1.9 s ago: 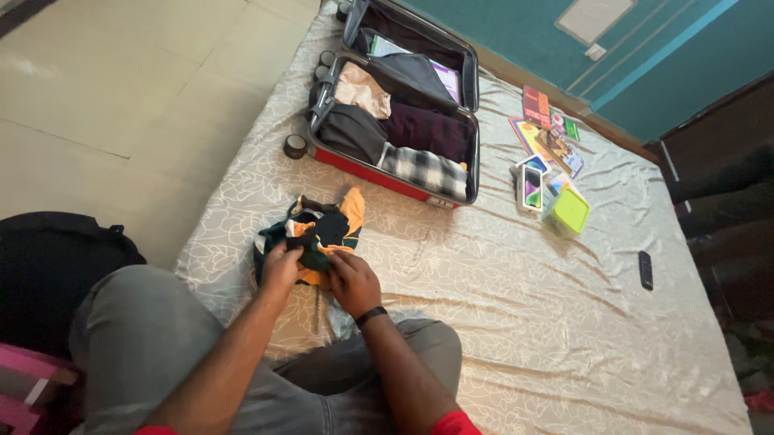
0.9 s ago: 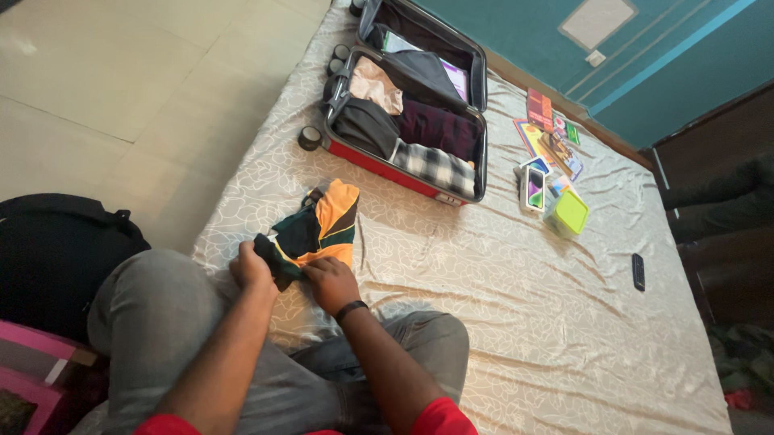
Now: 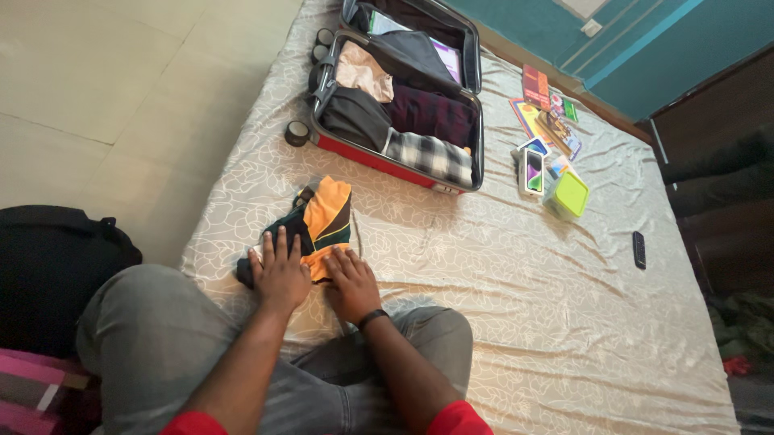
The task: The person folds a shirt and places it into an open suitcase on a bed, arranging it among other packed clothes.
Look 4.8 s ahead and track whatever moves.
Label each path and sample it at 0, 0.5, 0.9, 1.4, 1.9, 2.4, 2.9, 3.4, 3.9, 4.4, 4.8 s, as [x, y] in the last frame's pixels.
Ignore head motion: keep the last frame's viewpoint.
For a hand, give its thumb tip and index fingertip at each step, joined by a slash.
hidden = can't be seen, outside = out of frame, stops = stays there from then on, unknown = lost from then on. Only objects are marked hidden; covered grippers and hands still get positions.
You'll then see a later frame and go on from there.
green and orange shirt: [311, 234] [315, 233] [326, 244] stops
left hand: [305, 265]/[295, 235] [312, 269]/[299, 235] [327, 277]/[314, 242] [325, 280]/[316, 244] [326, 280]/[316, 245] [326, 280]/[316, 244] [327, 279]/[316, 244] [328, 273]/[321, 242] [314, 300]/[322, 254] [308, 287]/[318, 252] [307, 281]/[317, 254]
right hand: [330, 286]/[324, 259] [344, 282]/[337, 262] [362, 289]/[351, 274] [344, 292]/[347, 261] [341, 288]/[345, 259] [342, 288]/[346, 260] [342, 288]/[346, 259] [341, 294]/[347, 262] [354, 296]/[348, 264] [359, 287]/[347, 266] [361, 287]/[350, 267]

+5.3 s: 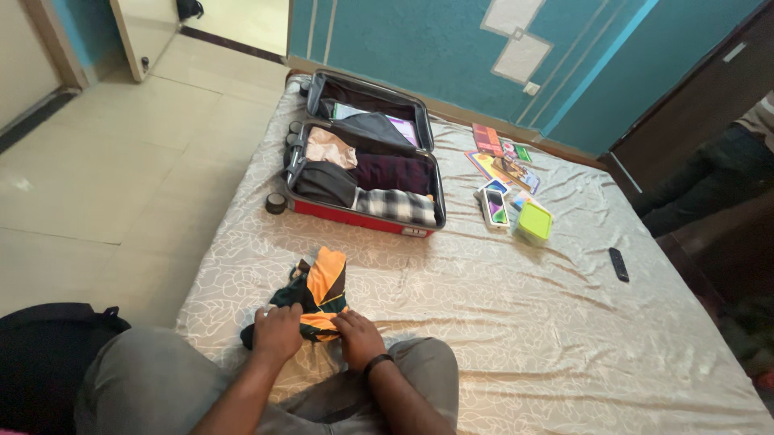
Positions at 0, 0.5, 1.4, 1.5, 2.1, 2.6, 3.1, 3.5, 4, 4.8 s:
green and orange shirt: [311, 297] [310, 298] [312, 299] [312, 299] [322, 288] [317, 283] [317, 269] [303, 269] [308, 273] [309, 277]
left hand: [292, 325]/[295, 315] [293, 332]/[295, 318] [296, 331]/[299, 319] [300, 334]/[300, 319] [297, 307]/[301, 287] [297, 277]/[296, 264] [317, 271]/[316, 254] [322, 293]/[319, 261] [320, 298]/[308, 262] [318, 302]/[288, 257]
right hand: [344, 334]/[333, 319] [345, 337]/[333, 321] [348, 336]/[336, 320] [348, 334]/[337, 318] [354, 311]/[351, 292] [350, 275]/[346, 265] [352, 256]/[349, 250] [336, 269]/[335, 252] [323, 288]/[327, 264] [330, 290]/[340, 263]

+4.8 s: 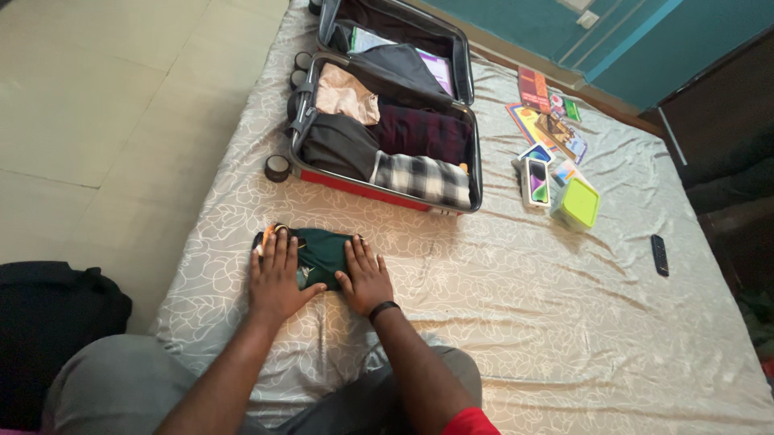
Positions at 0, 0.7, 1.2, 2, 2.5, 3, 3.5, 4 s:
green and orange shirt: [314, 257] [318, 261] [316, 255] [324, 258] [330, 267] [343, 260] [363, 231] [400, 166]
left hand: [324, 287]/[290, 235] [310, 281]/[269, 228] [302, 271]/[263, 245] [319, 270]/[298, 239] [325, 273]/[315, 253] [334, 268]/[324, 232] [343, 231]/[340, 214] [373, 156]/[381, 150]
right hand: [338, 273]/[350, 242] [364, 288]/[380, 258] [358, 283]/[370, 257] [347, 276]/[359, 254] [355, 273]/[362, 253] [365, 267]/[369, 246] [389, 246]/[391, 233] [422, 175]/[427, 163]

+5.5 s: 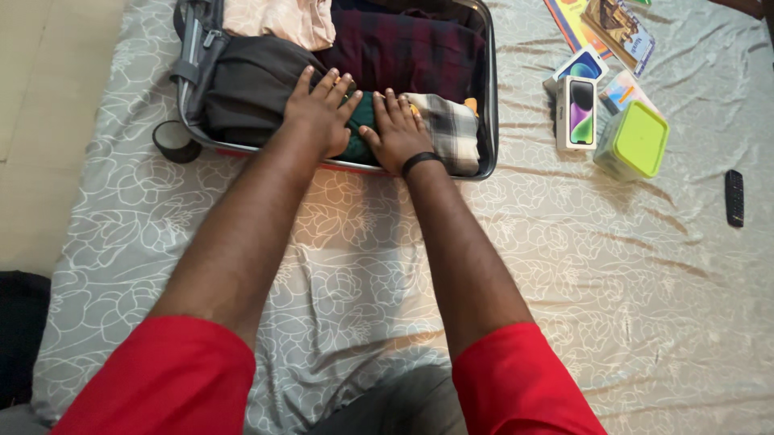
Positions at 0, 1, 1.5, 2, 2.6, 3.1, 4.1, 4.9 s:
green and orange shirt: [358, 124] [361, 121] [362, 140] stops
left hand: [351, 129]/[360, 90] [352, 143]/[355, 90] [337, 232]/[330, 175] [287, 383]/[290, 345] [280, 368]/[288, 341] [279, 362]/[288, 337] [280, 362]/[288, 338] [281, 373]/[289, 347]
right hand: [362, 128]/[378, 92] [369, 139]/[386, 95] [370, 235]/[390, 189] [331, 374]/[341, 335] [304, 410]/[305, 378] [315, 395]/[319, 361] stops

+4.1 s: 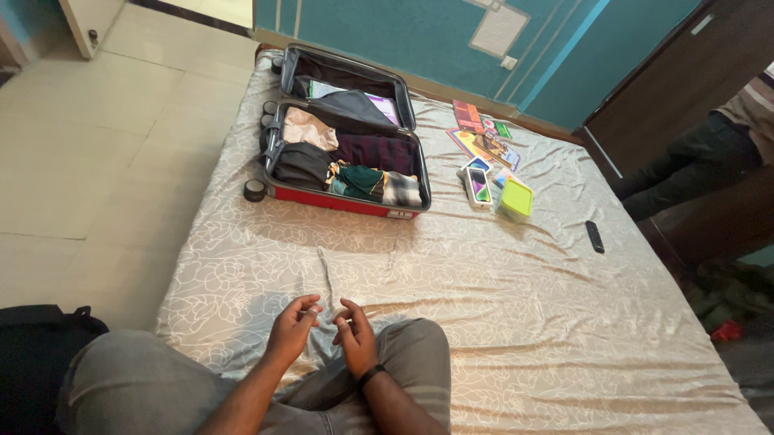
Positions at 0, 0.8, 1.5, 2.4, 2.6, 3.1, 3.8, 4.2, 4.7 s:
left hand: [315, 309]/[319, 298] [318, 310]/[321, 298] [318, 312]/[322, 301] [291, 248]/[295, 236] [293, 227]/[299, 216] [310, 176]/[318, 169] [240, 144]/[248, 140] [173, 82]/[190, 84] [137, 20]/[159, 26]
right hand: [340, 320]/[342, 301] [341, 323]/[341, 304] [341, 325]/[343, 304] [351, 260]/[354, 242] [350, 246]/[353, 230] [336, 243]/[333, 236] [274, 139]/[269, 132] [226, 58]/[223, 50] [205, 21]/[206, 15]

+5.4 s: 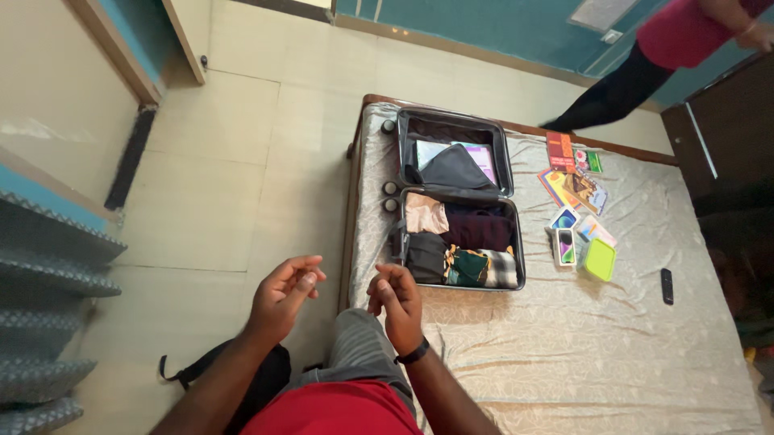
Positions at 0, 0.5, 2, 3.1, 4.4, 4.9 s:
left hand: [310, 278]/[319, 262] [288, 287]/[296, 268] [275, 166]/[278, 154] [303, 85]/[314, 83] [425, 177]/[438, 185] [448, 188]/[460, 198]
right hand: [384, 284]/[380, 269] [389, 282]/[383, 268] [370, 154]/[364, 143] [382, 133]/[386, 126] [430, 271]/[442, 271] [441, 287]/[454, 289]

